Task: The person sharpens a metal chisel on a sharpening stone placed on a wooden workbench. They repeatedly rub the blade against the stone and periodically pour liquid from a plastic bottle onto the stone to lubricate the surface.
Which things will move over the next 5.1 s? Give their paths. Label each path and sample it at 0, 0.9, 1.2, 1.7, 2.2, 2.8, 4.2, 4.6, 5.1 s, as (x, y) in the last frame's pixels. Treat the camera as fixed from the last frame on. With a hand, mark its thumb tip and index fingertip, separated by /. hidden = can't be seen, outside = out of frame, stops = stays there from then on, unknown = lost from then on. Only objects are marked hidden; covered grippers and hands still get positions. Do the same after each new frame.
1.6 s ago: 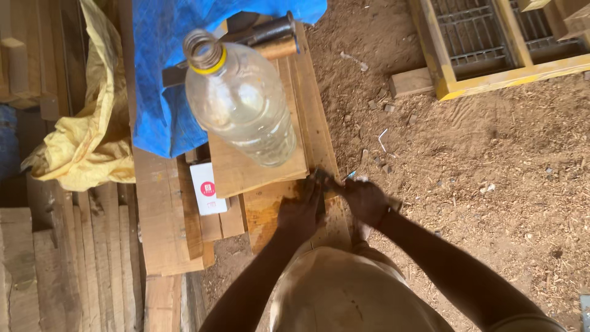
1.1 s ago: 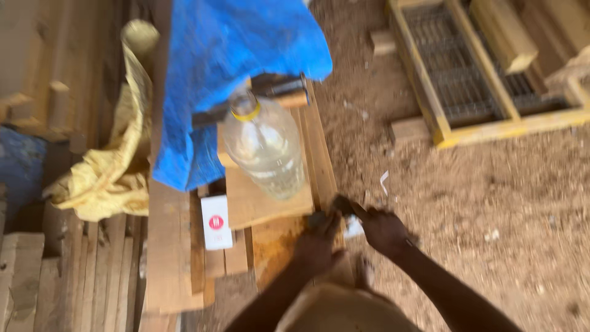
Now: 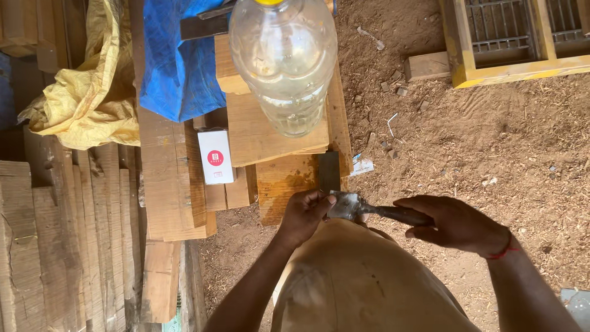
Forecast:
wide metal chisel with dark handle: (380, 210) (383, 217) (383, 222) (378, 222) (377, 218) (377, 213) (364, 184) (365, 187) (367, 162)
left hand: (332, 199)/(330, 210) (332, 220)/(336, 209) (329, 234)/(333, 216) (325, 206)/(330, 218) (330, 205)/(329, 210) (330, 207)/(331, 204) (336, 217)/(330, 177) (338, 217)/(332, 178) (333, 213)/(328, 174)
right hand: (407, 235)/(396, 204) (411, 240)/(399, 208) (411, 244)/(396, 215) (406, 242)/(395, 216) (401, 240)/(392, 210) (402, 231)/(392, 209) (379, 188)/(365, 177) (381, 193)/(367, 182) (380, 174)/(365, 169)

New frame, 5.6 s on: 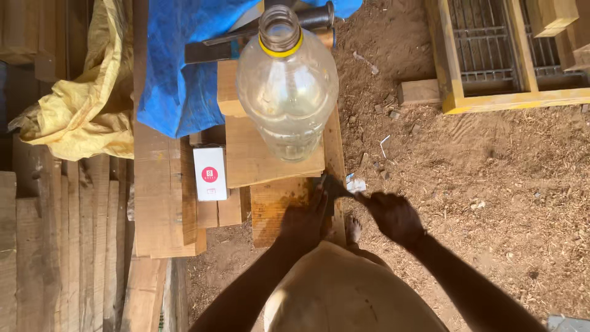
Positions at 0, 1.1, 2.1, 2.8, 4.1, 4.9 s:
wide metal chisel with dark handle: (360, 197) (356, 220) (359, 187) (359, 216) (360, 222) (360, 205)
left hand: (328, 237)/(322, 196) (325, 240)/(319, 203) (329, 219)/(325, 179) (328, 246)/(324, 204) (327, 248)/(321, 206) (332, 236)/(324, 196)
right hand: (371, 210)/(357, 199) (368, 222)/(358, 208) (369, 204)/(357, 189) (369, 222)/(356, 203) (365, 225)/(363, 216) (369, 215)/(361, 203)

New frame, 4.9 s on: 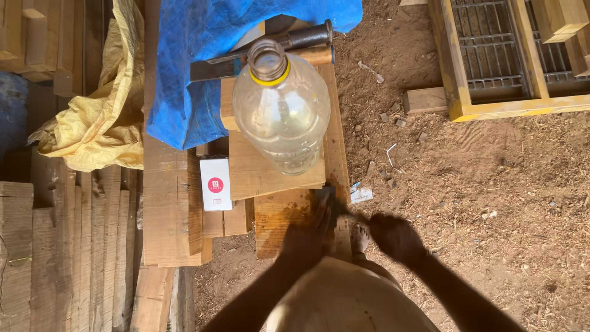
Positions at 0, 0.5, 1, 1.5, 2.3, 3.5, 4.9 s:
wide metal chisel with dark handle: (361, 219) (362, 232) (361, 242) (360, 240) (377, 214) (372, 259) (389, 280)
left hand: (333, 250)/(326, 210) (330, 257)/(324, 214) (329, 263)/(323, 221) (327, 261)/(322, 221) (350, 232)/(336, 195) (329, 231)/(321, 246) (331, 261)/(330, 262)
right hand: (371, 229)/(364, 217) (368, 242)/(358, 221) (364, 248)/(360, 232) (367, 244)/(361, 229) (389, 224)/(381, 206) (400, 287)/(385, 257) (419, 284)/(390, 276)

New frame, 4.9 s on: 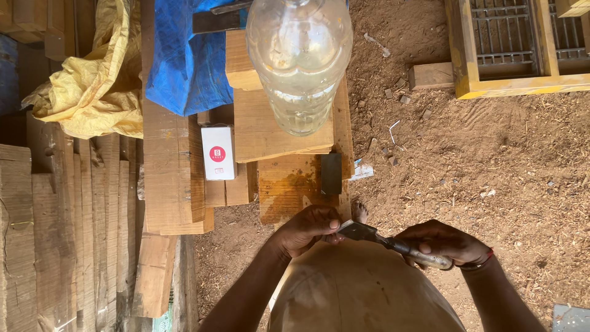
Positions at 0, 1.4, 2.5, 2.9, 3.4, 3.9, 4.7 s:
wide metal chisel with dark handle: (395, 244) (393, 246) (367, 187) (363, 204) (369, 189) (370, 180) (375, 169)
left hand: (337, 224)/(335, 227) (344, 214)/(333, 229) (355, 227)/(347, 183) (350, 232)/(338, 185) (345, 230)/(337, 184) (346, 219)/(341, 175) (353, 212)/(342, 169)
right hand: (424, 249)/(394, 242) (424, 246)/(396, 252) (382, 203)/(374, 180) (370, 210)/(368, 191) (375, 205)/(366, 185) (377, 201)/(378, 185) (382, 181)/(372, 169)

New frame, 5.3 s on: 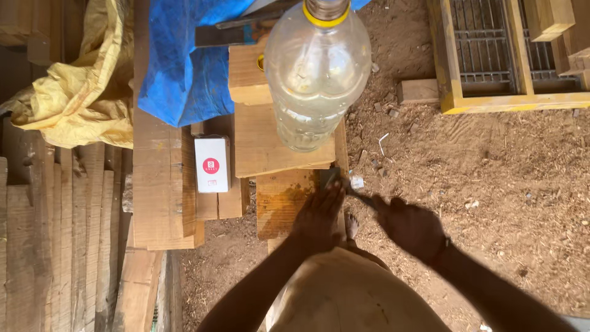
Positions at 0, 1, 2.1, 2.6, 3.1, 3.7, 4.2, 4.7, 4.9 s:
wide metal chisel with dark handle: (371, 202) (369, 225) (380, 172) (378, 183) (375, 203) (373, 214) (375, 194) (374, 185) (374, 204)
left hand: (343, 229)/(342, 188) (348, 249)/(341, 201) (355, 227)/(348, 180) (352, 219)/(346, 178) (344, 237)/(343, 192) (343, 243)/(340, 195) (347, 241)/(342, 194) (349, 217)/(345, 175) (342, 237)/(344, 191)
right hand: (375, 218)/(376, 198) (378, 226)/(376, 212) (389, 184)/(379, 167) (387, 197)/(382, 179) (383, 214)/(382, 197) (377, 221)/(382, 212) (380, 214)/(378, 197) (382, 199)/(386, 191) (379, 218)/(381, 200)

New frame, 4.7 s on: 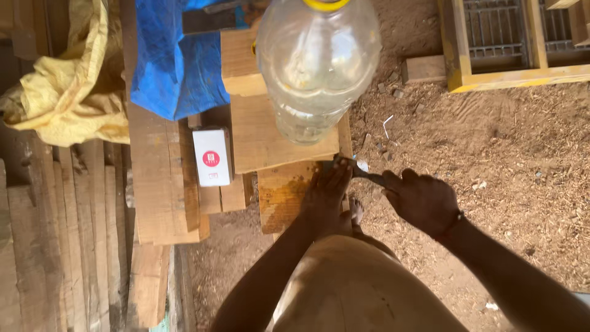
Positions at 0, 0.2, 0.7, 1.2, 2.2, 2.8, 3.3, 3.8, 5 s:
wide metal chisel with dark handle: (378, 179) (378, 198) (379, 210) (377, 213) (372, 175) (375, 174) (379, 177) (409, 166) (412, 299)
left hand: (353, 213)/(347, 170) (346, 233)/(346, 187) (351, 235)/(350, 186) (348, 236)/(345, 191) (345, 214)/(341, 167) (351, 217)/(345, 168) (358, 225)/(345, 177) (362, 210)/(340, 176) (356, 292)/(343, 312)
right hand: (387, 194)/(391, 185) (384, 214)/(385, 195) (387, 219)/(389, 202) (383, 223)/(377, 199) (381, 203)/(366, 171) (386, 186)/(379, 173) (396, 184)/(378, 172) (425, 184)/(420, 158) (440, 311)/(435, 282)

